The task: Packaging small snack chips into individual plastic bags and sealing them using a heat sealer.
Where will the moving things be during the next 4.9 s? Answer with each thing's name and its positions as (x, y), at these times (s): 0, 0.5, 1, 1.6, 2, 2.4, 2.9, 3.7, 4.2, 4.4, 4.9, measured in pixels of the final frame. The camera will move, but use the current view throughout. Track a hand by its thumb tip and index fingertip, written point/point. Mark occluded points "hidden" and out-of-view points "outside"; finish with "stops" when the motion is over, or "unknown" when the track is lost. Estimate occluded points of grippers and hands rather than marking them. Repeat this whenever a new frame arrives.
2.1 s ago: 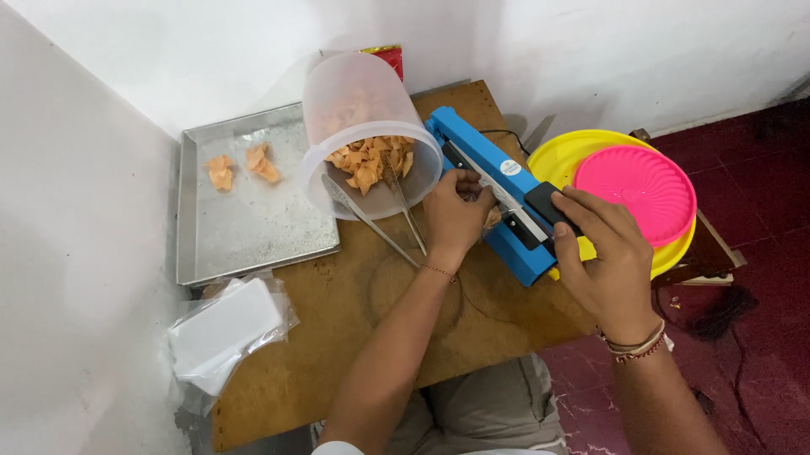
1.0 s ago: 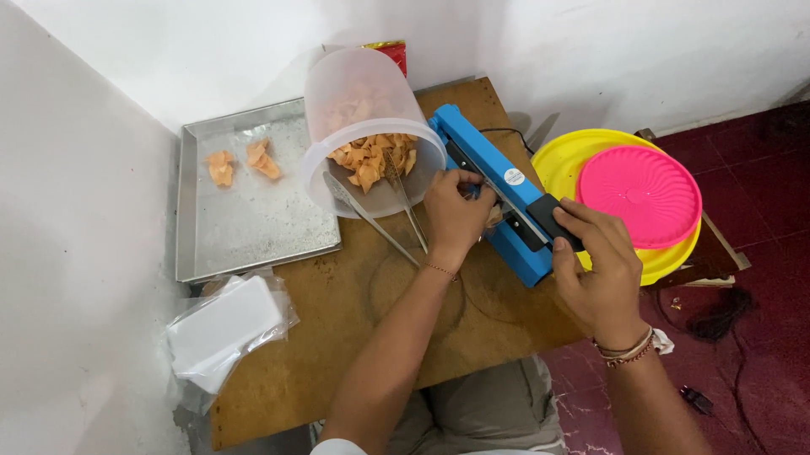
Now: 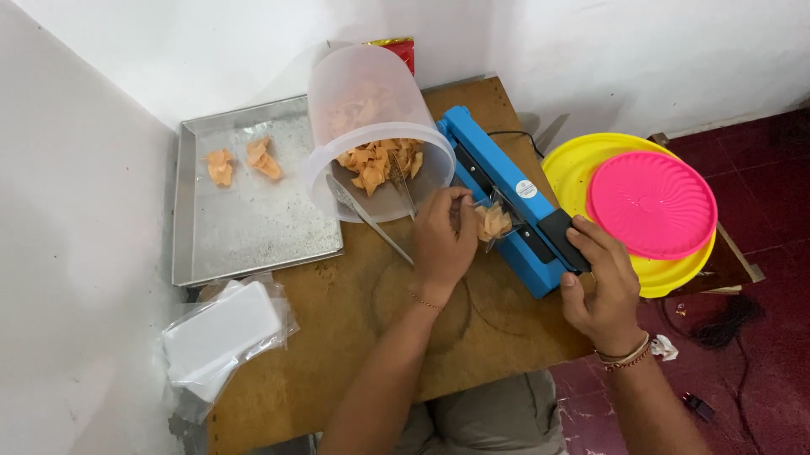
left hand: (464, 198)/(470, 196) (548, 286)/(574, 225) (536, 284)/(574, 232) (538, 298)/(572, 231) (560, 312)/(577, 238) (544, 290)/(576, 239) (553, 312)/(577, 240) (555, 310)/(579, 239) (517, 261)/(500, 205) (510, 245)/(491, 200) (503, 237)/(495, 205)
right hand: (568, 268)/(568, 232) (543, 281)/(573, 236) (551, 293)/(576, 249) (567, 273)/(582, 249) (571, 271)/(582, 249) (554, 288)/(583, 250) (549, 287)/(578, 250) (571, 268)/(575, 249) (565, 268)/(576, 248) (553, 285)/(579, 248) (551, 296)/(582, 251)

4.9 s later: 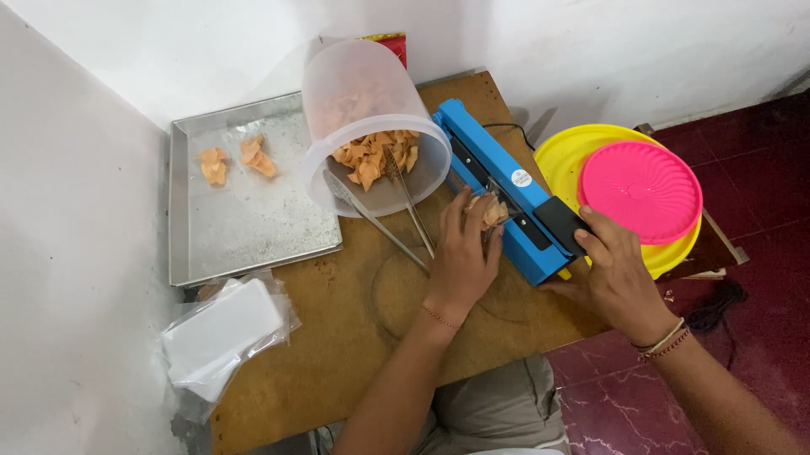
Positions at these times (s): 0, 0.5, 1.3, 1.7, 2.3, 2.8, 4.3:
left hand: (499, 226)/(491, 195) (499, 226)/(490, 197) (498, 227)/(491, 200) (498, 229)/(490, 195) (496, 230)/(474, 196) (496, 231)/(471, 197) (492, 231)/(487, 196)
right hand: (547, 284)/(577, 237) (546, 283)/(584, 236) (580, 259)/(582, 242) (596, 256)/(582, 241) (549, 282)/(580, 241) (549, 281)/(581, 241) (549, 274)/(582, 239)

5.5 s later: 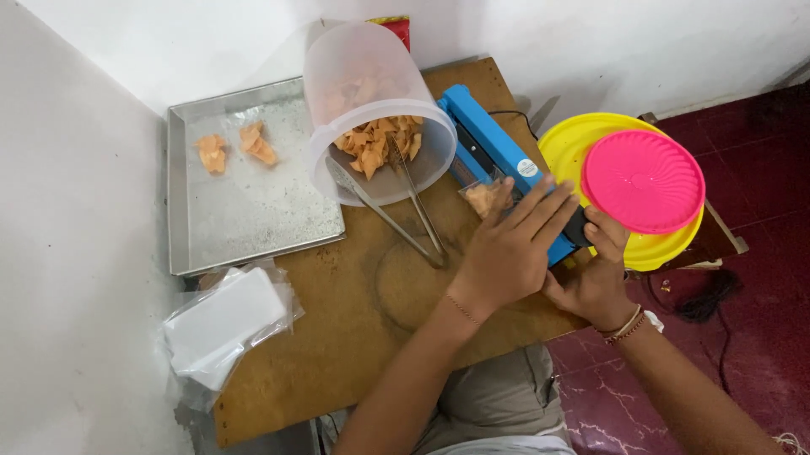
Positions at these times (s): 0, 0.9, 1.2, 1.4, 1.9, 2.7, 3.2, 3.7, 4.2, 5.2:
left hand: (543, 232)/(583, 196) (545, 234)/(570, 198) (539, 242)/(550, 197) (511, 222)/(493, 180) (500, 218)/(490, 186) (499, 218)/(491, 186) (499, 216)/(484, 180) (500, 217)/(482, 178) (498, 216)/(480, 179) (491, 206)/(479, 182)
right hand: (537, 269)/(586, 231) (554, 173)/(542, 129) (528, 189)/(520, 137) (532, 184)/(518, 137) (568, 166)/(530, 124) (545, 184)/(525, 145) (546, 163)/(524, 133) (546, 163)/(525, 132) (532, 176)/(526, 139) (601, 165)/(566, 143)

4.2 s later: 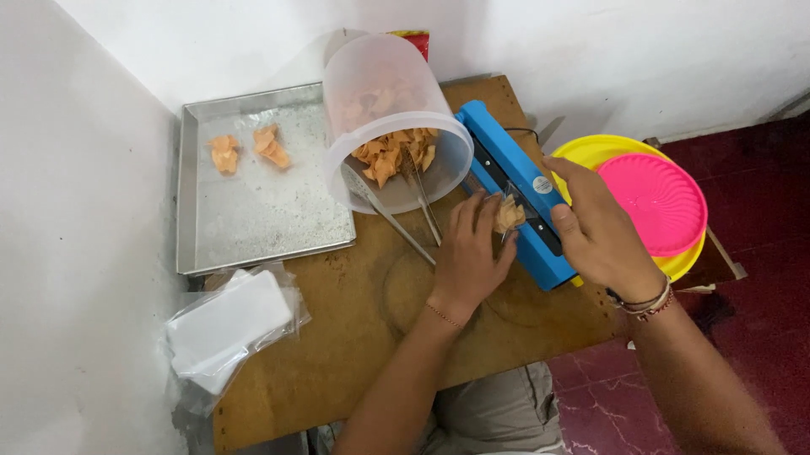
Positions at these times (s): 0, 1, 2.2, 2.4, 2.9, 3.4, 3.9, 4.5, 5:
small clear bag of chips: (509, 212) (505, 205) (515, 208) (517, 209) (519, 208) (504, 203) (485, 201) (459, 305) (450, 321)
left hand: (513, 231)/(498, 193) (508, 220)/(495, 196) (522, 230)/(503, 198) (524, 231)/(504, 198) (527, 229)/(505, 196) (502, 217)/(493, 197) (465, 206)/(489, 203) (423, 302)/(463, 304) (413, 315)/(457, 327)
right hand: (557, 193)/(547, 157) (630, 187)/(589, 163) (544, 204)/(563, 188) (544, 187)/(564, 197) (544, 196)/(552, 189) (566, 203)/(561, 185) (615, 210)/(594, 194) (527, 329)/(527, 285) (513, 326)/(488, 282)

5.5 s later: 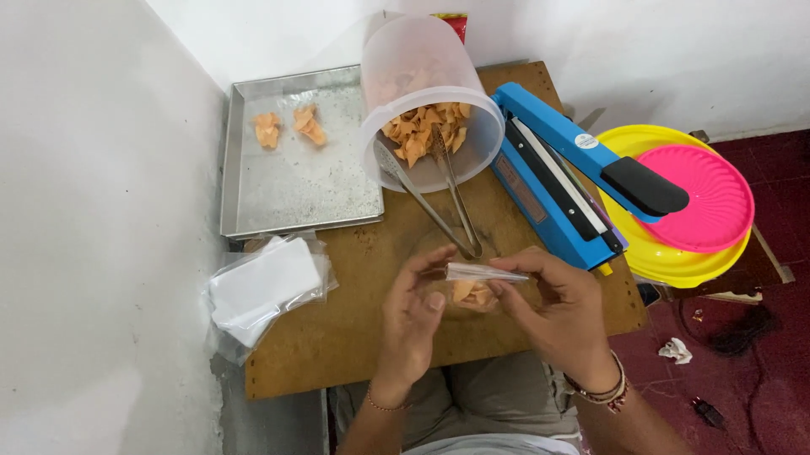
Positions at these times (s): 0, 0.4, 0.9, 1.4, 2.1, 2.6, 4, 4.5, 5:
small clear bag of chips: (477, 288) (472, 297) (469, 298) (458, 297) (465, 299) (470, 293) (540, 197) stops
left hand: (440, 295)/(448, 251) (455, 283)/(459, 275) (454, 287)/(458, 275) (442, 273)/(448, 275) (443, 270)/(448, 265) (445, 259)/(443, 251) (558, 183)/(539, 178) (559, 191)/(545, 180) (550, 192)/(541, 181)
right hand: (493, 283)/(492, 265) (483, 290)/(486, 260) (489, 279)/(490, 257) (476, 301)/(478, 257) (487, 273)/(481, 274) (500, 260)/(495, 265) (669, 189)/(678, 172) (639, 178)/(623, 160) (628, 201)/(610, 180)

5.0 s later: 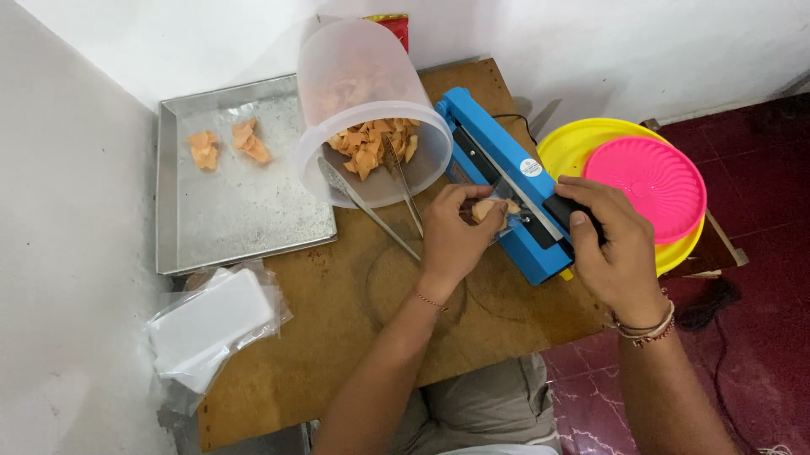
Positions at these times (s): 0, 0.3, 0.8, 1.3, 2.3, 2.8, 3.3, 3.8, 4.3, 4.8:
left hand: (502, 204)/(492, 191) (501, 204)/(489, 192) (500, 206)/(489, 193) (494, 209)/(482, 194) (491, 204)/(477, 192) (494, 203)/(472, 195) (494, 202)/(474, 198) (493, 204)/(475, 199) (500, 208)/(480, 203) (496, 205)/(490, 203)
right hand: (578, 212)/(559, 190) (578, 212)/(554, 191) (578, 216)/(552, 196) (577, 218)/(554, 198) (578, 226)/(553, 203) (576, 226)/(555, 202) (576, 226)/(553, 202) (575, 224)/(552, 201) (580, 215)/(556, 195) (695, 214)/(660, 163)

